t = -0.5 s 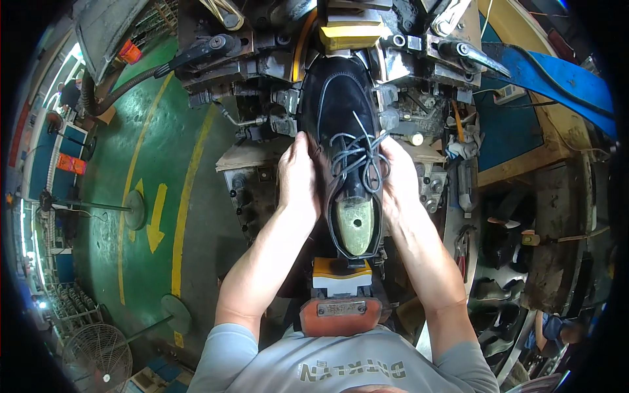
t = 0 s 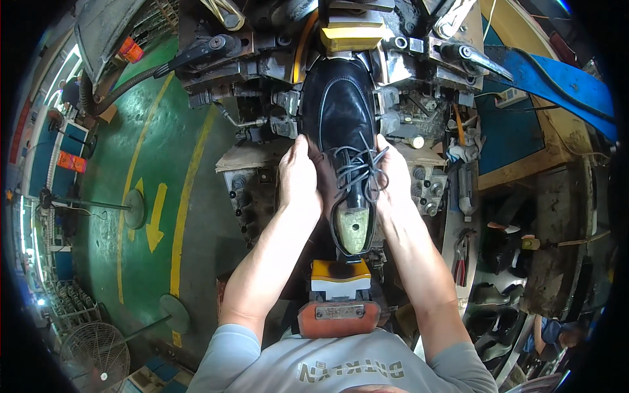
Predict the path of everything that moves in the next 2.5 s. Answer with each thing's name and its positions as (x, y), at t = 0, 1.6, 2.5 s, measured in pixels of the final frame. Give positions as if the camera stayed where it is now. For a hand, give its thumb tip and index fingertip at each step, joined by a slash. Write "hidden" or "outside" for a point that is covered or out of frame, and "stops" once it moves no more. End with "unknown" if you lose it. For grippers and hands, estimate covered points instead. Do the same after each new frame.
left hand: (299, 136)/(315, 134) (242, 171)/(240, 163) (239, 226)/(238, 225)
right hand: (376, 135)/(365, 137) (428, 166)/(432, 165) (430, 212)/(421, 211)

